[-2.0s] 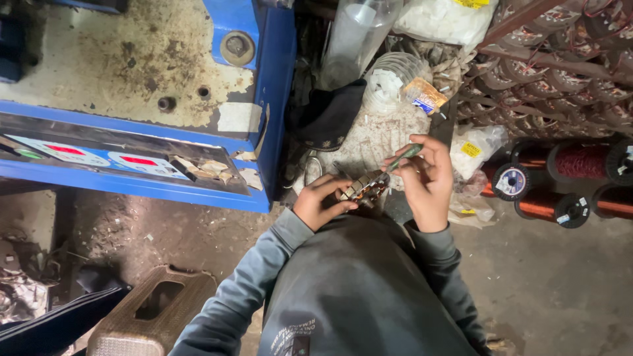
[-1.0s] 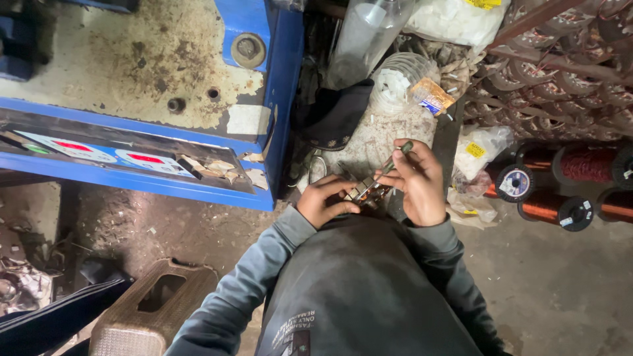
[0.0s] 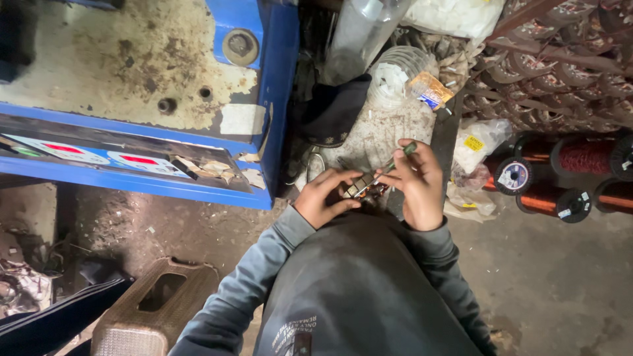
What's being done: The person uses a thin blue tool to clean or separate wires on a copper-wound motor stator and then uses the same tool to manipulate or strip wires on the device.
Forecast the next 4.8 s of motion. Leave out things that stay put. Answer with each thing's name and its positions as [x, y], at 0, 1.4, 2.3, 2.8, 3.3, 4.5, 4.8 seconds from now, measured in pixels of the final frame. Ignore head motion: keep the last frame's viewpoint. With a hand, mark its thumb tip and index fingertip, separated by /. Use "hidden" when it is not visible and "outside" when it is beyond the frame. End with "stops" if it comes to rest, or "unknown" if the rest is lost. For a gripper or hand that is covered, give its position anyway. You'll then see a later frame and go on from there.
copper-wound motor stator with shaft: [365, 188] [382, 206] [382, 223] [492, 307] outside outside outside
green-handled screwdriver: [392, 165] [421, 172] hidden hidden hidden hidden hidden
left hand: [358, 208]/[359, 174] [373, 227]/[369, 221] [382, 232]/[367, 217] [486, 311]/[459, 285] outside outside outside
right hand: [399, 153]/[400, 144] [411, 168]/[420, 151] [403, 202]/[389, 190] [586, 255]/[538, 223] outside/[573, 225] outside outside/[619, 178]

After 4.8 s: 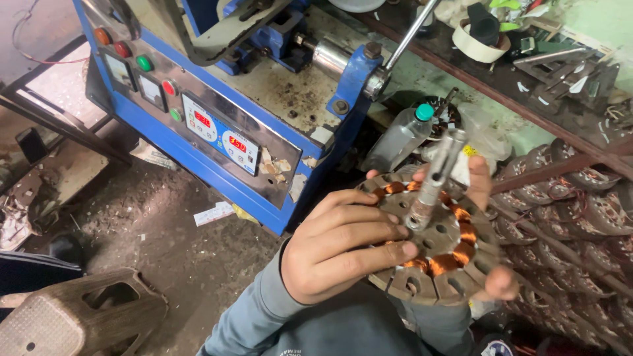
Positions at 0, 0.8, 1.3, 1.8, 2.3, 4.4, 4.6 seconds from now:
copper-wound motor stator with shaft: [420, 235] [414, 227] [364, 250] [364, 250] [346, 245] hidden hidden
left hand: [392, 259]/[409, 242] [405, 243]/[416, 210] [363, 246]/[358, 232] [366, 249]/[360, 235] [347, 240]/[339, 224] unknown
right hand: [510, 279]/[474, 159] [462, 217]/[430, 194] [394, 245]/[378, 244] outside outside outside outside

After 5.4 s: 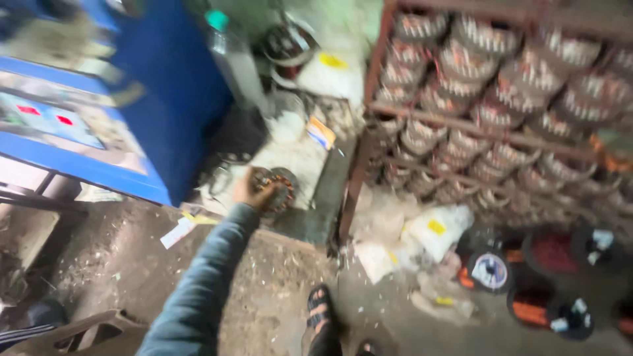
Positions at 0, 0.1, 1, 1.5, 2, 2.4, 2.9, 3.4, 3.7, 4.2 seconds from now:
copper-wound motor stator with shaft: [275, 189] [260, 203] [45, 345] outside outside outside outside outside outside outside
left hand: [275, 188]/[259, 174] [266, 198]/[250, 185] outside outside outside outside outside outside outside outside
right hand: [362, 338]/[385, 325] [354, 301]/[373, 291] [87, 252]/[77, 293] outside outside outside outside outside outside outside

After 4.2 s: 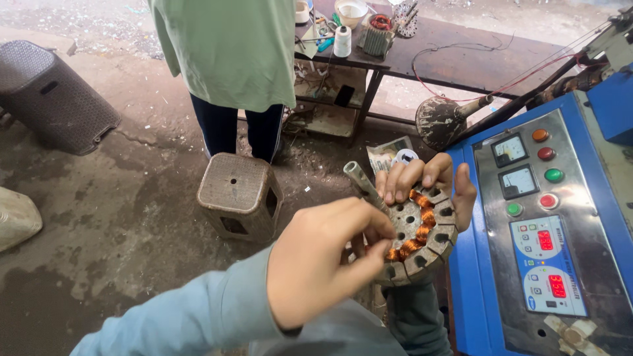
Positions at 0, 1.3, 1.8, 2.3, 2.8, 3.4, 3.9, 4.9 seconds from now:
copper-wound motor stator with shaft: [408, 227] [471, 169] [443, 84] [381, 39] [329, 58] [339, 89] [321, 65] [375, 228]
thin blue-handled screwdriver: hidden hidden hidden hidden hidden [309, 21] outside [315, 246]
left hand: [386, 252]/[383, 238] [453, 179]/[446, 166] [429, 96]/[423, 99] [388, 38]/[371, 12] [332, 49]/[319, 39] [295, 39]/[279, 38] [327, 70]/[291, 69] [385, 218]/[375, 240]
right hand: [470, 167]/[429, 189] [518, 120]/[487, 139] [475, 45]/[456, 58] [393, 11]/[385, 29] [316, 34]/[316, 34] [319, 45]/[307, 45] outside [311, 251]/[324, 257]

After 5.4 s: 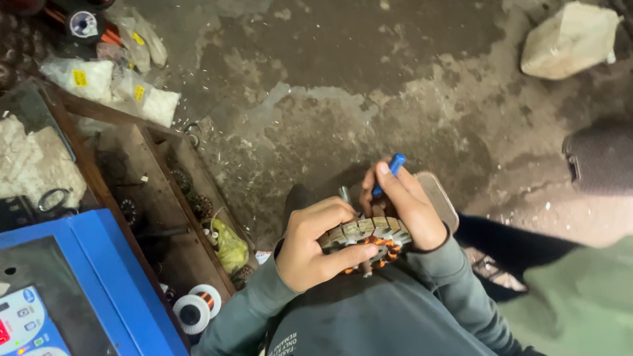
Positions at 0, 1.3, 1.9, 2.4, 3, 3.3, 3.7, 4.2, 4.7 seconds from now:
copper-wound motor stator with shaft: [364, 241] [203, 55] [190, 37] [194, 38] [191, 37] [193, 37] [198, 41] [195, 38] [196, 15]
thin blue-handled screwdriver: [384, 180] [253, 22] [238, 1] [242, 4] [235, 3] outside [227, 28] [215, 20] [206, 4]
left hand: [371, 251]/[355, 234] [209, 53]/[197, 54] [199, 33]/[188, 23] [205, 36]/[193, 25] [202, 36]/[189, 25] [201, 37]/[189, 28] [204, 40]/[190, 27] [209, 35]/[194, 23] [210, 19]/[192, 8]
right hand: [387, 166]/[370, 184] [257, 2]/[253, 18] outside outside outside outside [211, 38]/[214, 10] [211, 27]/[202, 9] [211, 11]/outside

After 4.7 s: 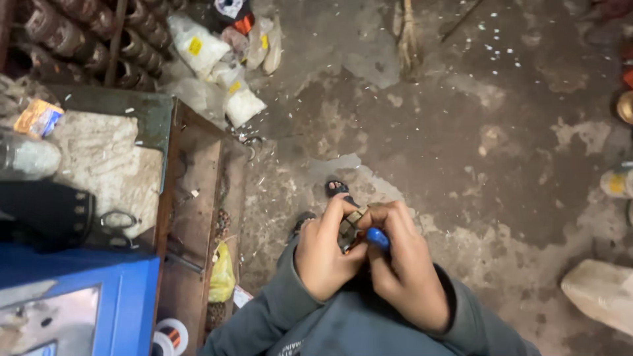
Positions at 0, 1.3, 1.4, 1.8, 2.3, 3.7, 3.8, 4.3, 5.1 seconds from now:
copper-wound motor stator with shaft: [356, 223] [357, 128] [350, 119] [352, 92] [358, 64] [402, 38] [399, 36] [390, 62] [355, 89]
thin blue-handled screwdriver: [377, 240] [421, 157] [420, 148] [420, 125] [423, 35] [461, 5] [457, 4] [442, 9] [365, 31]
left hand: [369, 237]/[357, 216] [356, 140]/[339, 115] [351, 130]/[335, 106] [353, 103]/[334, 82] [360, 81]/[341, 61] [394, 10]/[393, 11] [389, 12]/[386, 13] [358, 13]/[353, 3] [287, 90]/[292, 82]
right hand: [376, 244]/[365, 228] [392, 143]/[394, 128] [389, 137]/[390, 121] [390, 133]/[390, 117] [404, 56]/[396, 50] [453, 29]/[430, 32] [450, 29]/[425, 31] [437, 35]/[411, 38] [362, 43]/[346, 49]

